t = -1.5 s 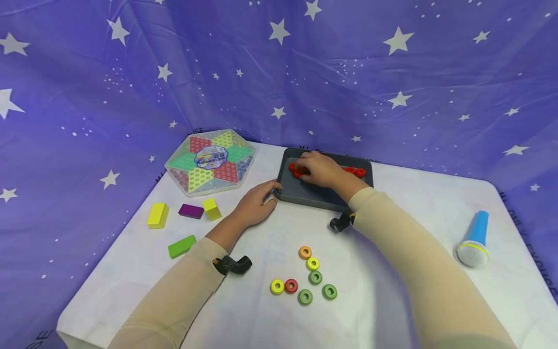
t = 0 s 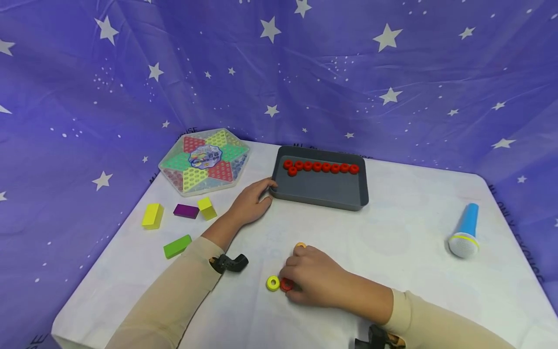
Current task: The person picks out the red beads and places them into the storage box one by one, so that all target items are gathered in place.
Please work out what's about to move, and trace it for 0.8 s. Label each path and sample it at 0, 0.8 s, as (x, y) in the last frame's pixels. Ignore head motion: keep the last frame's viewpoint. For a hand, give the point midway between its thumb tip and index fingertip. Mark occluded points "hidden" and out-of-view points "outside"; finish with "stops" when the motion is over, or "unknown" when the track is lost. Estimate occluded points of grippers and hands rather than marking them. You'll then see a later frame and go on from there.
red ring bead: (286, 284) (306, 173)
right hand: (288, 291) (307, 176)

